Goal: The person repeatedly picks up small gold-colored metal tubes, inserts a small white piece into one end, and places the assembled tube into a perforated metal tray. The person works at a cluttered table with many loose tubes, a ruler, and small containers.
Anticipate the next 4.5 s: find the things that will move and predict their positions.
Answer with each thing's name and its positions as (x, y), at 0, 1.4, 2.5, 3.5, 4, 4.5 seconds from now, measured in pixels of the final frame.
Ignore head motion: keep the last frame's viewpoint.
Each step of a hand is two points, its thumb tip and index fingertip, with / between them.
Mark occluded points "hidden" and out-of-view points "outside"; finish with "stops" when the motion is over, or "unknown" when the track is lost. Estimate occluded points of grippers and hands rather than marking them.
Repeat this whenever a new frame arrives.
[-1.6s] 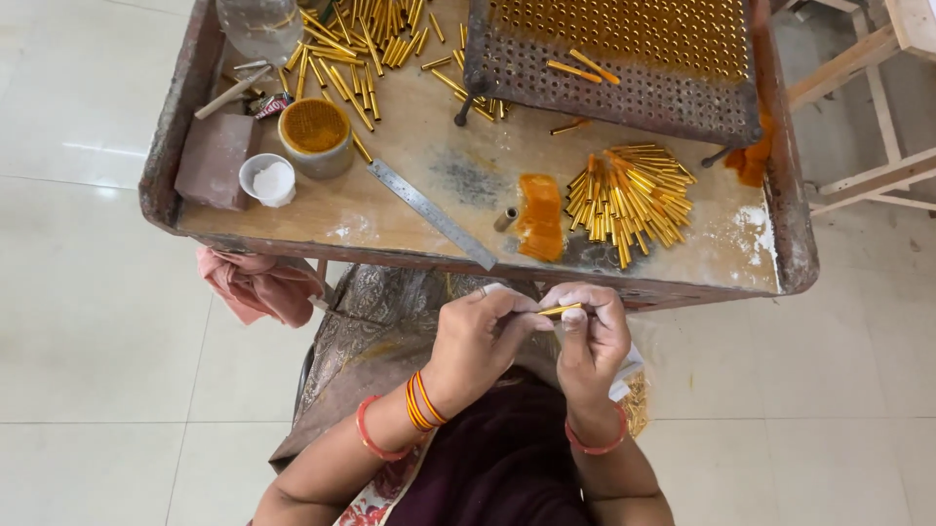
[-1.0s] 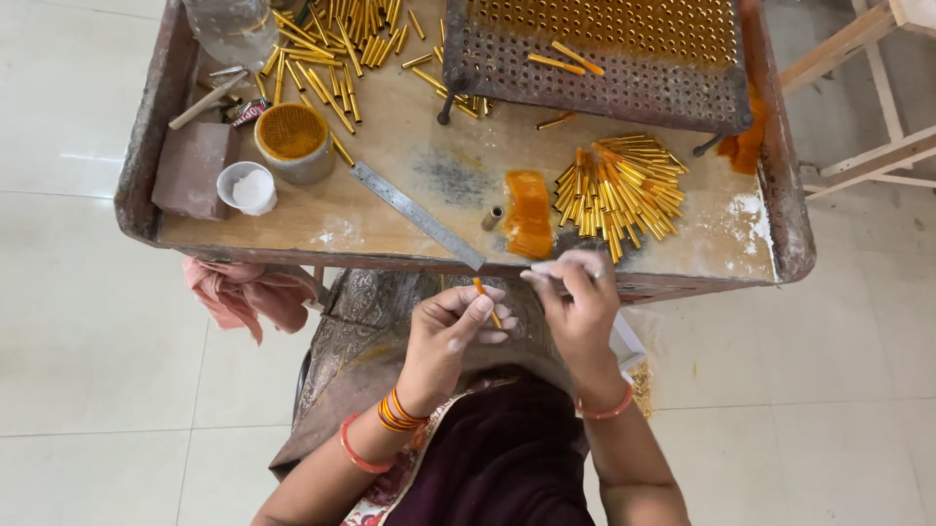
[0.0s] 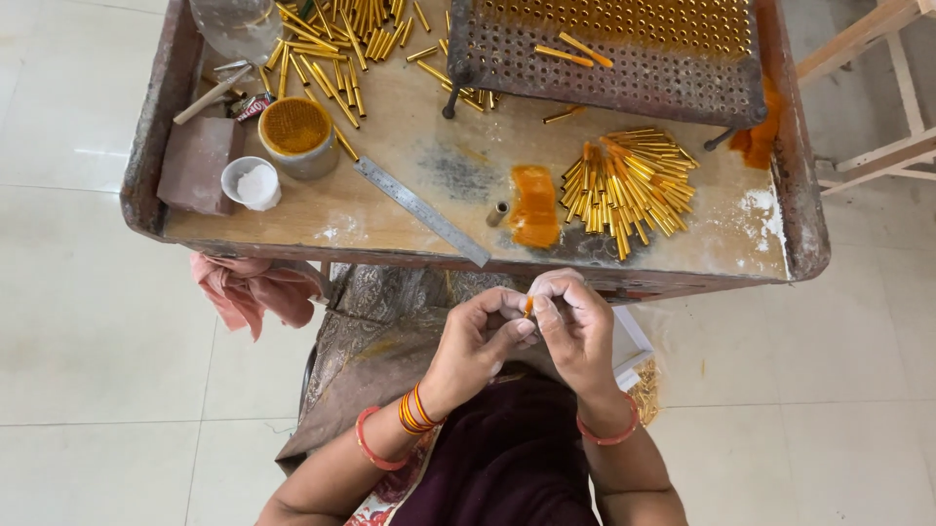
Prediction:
gold metal tube: (529, 307) (528, 271) (536, 291) hidden hidden hidden
small dark metal cylinder mould: (496, 213) (496, 213) (496, 213) (509, 215) (517, 226) (514, 227)
left hand: (527, 324)/(531, 310) (498, 310)/(500, 293) (518, 313)/(508, 294) (430, 105)/(441, 74) (418, 81)/(416, 72) (437, 184)/(447, 171)
right hand: (538, 297)/(539, 301) (536, 272)/(545, 263) (548, 284)/(545, 279) (505, 221)/(516, 205) (502, 237)/(516, 217) (502, 238)/(514, 218)

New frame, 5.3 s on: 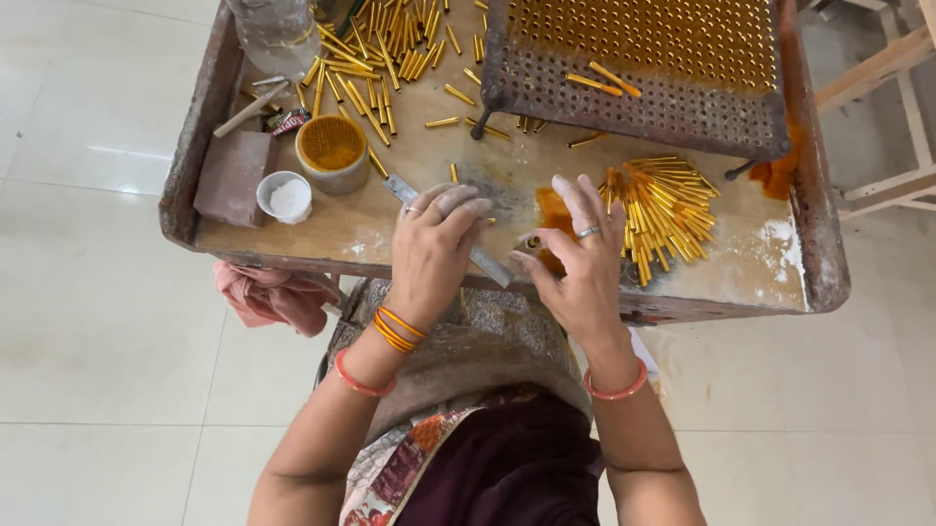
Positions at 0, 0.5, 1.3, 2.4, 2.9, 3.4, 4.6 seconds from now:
gold metal tube: hidden hidden (573, 324) (533, 334) (522, 313) (525, 290) (522, 288)
gold metal tube: (453, 174) (474, 173) stops
left hand: (480, 219)/(484, 201) (519, 319)/(561, 336) (557, 349)/(546, 316) (515, 323)/(518, 317) (454, 293)/(463, 270) (484, 298)/(470, 260) (485, 291)/(486, 256)
right hand: (519, 260)/(534, 238) (532, 244)/(541, 227) (594, 322)/(588, 314) (535, 348)/(535, 322) (532, 330)/(532, 315) (533, 307)/(537, 287) (529, 305)/(533, 283)

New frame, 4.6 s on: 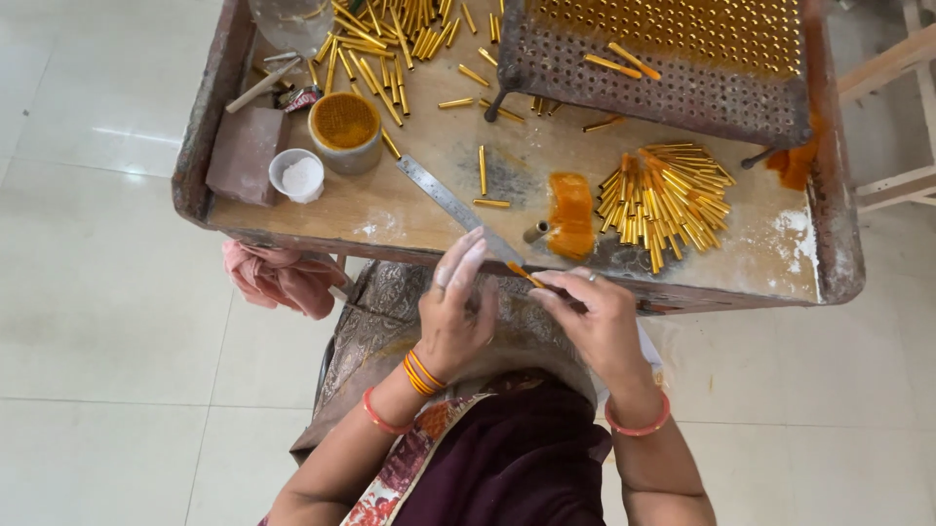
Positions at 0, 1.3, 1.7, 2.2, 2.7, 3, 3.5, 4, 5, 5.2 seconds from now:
gold metal tube: (529, 278) (620, 175) (620, 175) hidden hidden hidden hidden hidden hidden hidden
gold metal tube: (491, 203) (575, 316) (563, 311) (554, 280) (542, 293) (535, 301) (540, 301) (535, 298) (543, 300) (544, 300)
left hand: (492, 280)/(495, 243) (565, 327)/(571, 275) (548, 333)/(559, 323) (539, 303)/(548, 290) (537, 302)/(548, 310) (516, 306)/(512, 272) (525, 304)/(526, 292) (528, 302)/(521, 291) (552, 306)/(549, 287) (535, 310)/(537, 295)
right hand: (536, 295)/(541, 272) (587, 219)/(590, 210) (588, 219)/(595, 210) (558, 316)/(560, 314) (539, 322)/(553, 303) (575, 300)/(575, 296) (567, 298)/(568, 294) (539, 308)/(542, 284) (590, 293)/(588, 287) (578, 274)/(575, 264)

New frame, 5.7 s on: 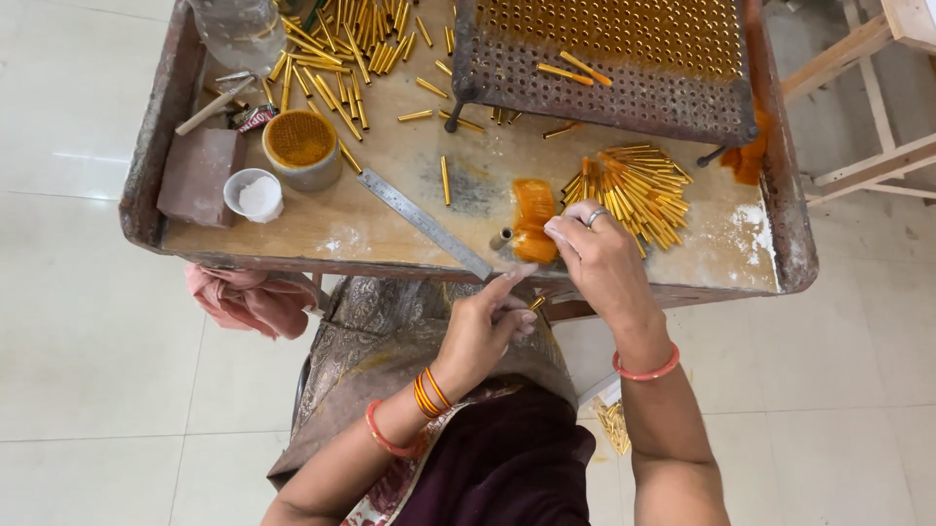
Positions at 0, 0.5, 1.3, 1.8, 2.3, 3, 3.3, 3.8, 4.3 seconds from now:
gold metal tube: (537, 304) (500, 283) (499, 297) (508, 305) (503, 297) (535, 264) (550, 249) hidden hidden
gold metal tube: (445, 168) (445, 168) (445, 168) (445, 168) (445, 168) (463, 164) (471, 163) (458, 197) (482, 178)
gold metal tube: (448, 193) (448, 193) (448, 193) (448, 193) (448, 193) (452, 204) (454, 209) (457, 216) (485, 223)
small dark metal cylinder mould: (500, 238) (500, 238) (500, 238) (500, 238) (500, 238) (500, 238) (500, 238) (513, 241) (520, 246)
left hand: (525, 316)/(532, 269) (497, 295)/(488, 252) (495, 302)/(492, 289) (489, 304)/(496, 294) (484, 302)/(489, 291) (464, 188)/(453, 158) (445, 188)/(465, 146) (458, 211)/(471, 177) (483, 228)/(478, 215)
right hand: (552, 235)/(551, 224) (534, 296)/(537, 290) (538, 323)/(543, 317) (529, 316)/(536, 310) (509, 328)/(511, 290) (534, 261)/(537, 252) (547, 250)/(552, 242) (507, 250)/(515, 230) (510, 245)/(524, 228)

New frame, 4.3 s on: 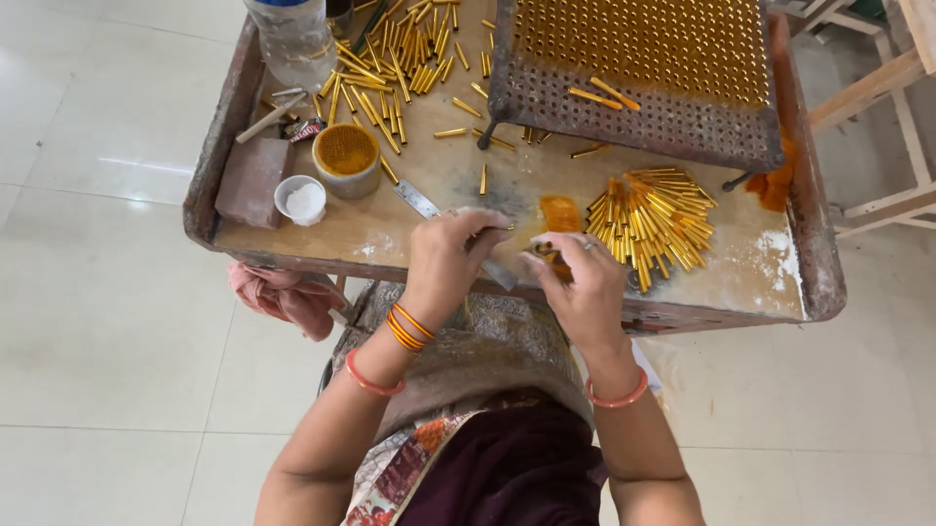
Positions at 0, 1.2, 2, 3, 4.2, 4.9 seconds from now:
gold metal tube: hidden hidden (574, 342) (542, 351) (515, 318) (514, 286)
gold metal tube: (506, 229) (486, 227) stops
left hand: (504, 234)/(499, 221) (518, 322)/(555, 338) (557, 372)/(543, 334) (524, 353)/(521, 326) (476, 302)/(457, 264) (480, 305)/(463, 258)
right hand: (530, 250)/(544, 233) (524, 257)/(536, 231) (593, 339)/(592, 332) (544, 365)/(547, 342) (526, 333)/(524, 317) (524, 303)/(521, 283)

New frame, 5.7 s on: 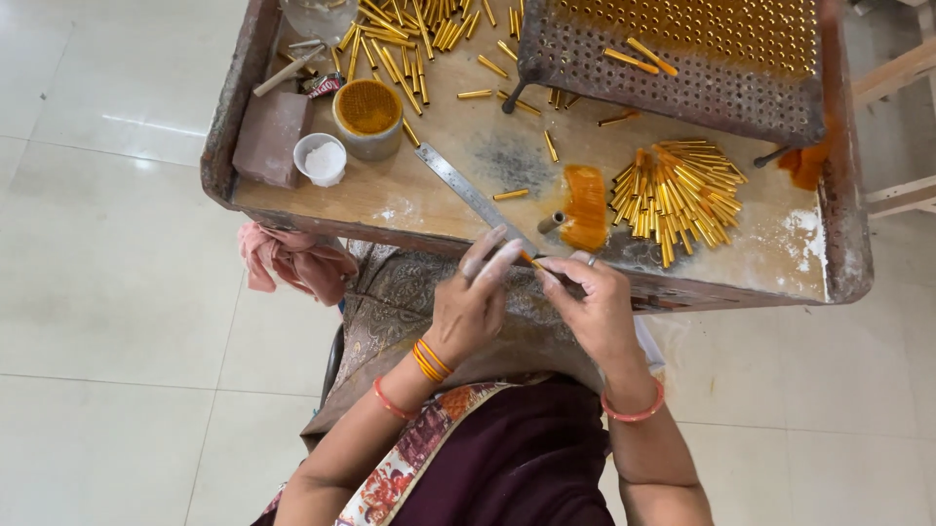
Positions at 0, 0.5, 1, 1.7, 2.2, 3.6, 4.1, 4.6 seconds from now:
gold metal tube: (532, 263) (556, 312) (560, 296) hidden hidden hidden hidden hidden
gold metal tube: (510, 194) (510, 194) (528, 216) (554, 246) (580, 294) (589, 313) (585, 309) (532, 253)
left hand: (496, 278)/(516, 245) (545, 295)/(547, 295) (538, 223)/(560, 182) (544, 258)/(559, 243) (578, 301)/(585, 251) (588, 320)/(586, 251) (584, 321)/(582, 253) (541, 294)/(547, 268)
right hand: (541, 281)/(541, 264) (561, 324)/(563, 308) (574, 314)/(566, 298) (615, 221)/(613, 193) (583, 210)/(582, 175) (593, 221)/(596, 208) (597, 219)/(602, 208) (605, 243)/(611, 234)

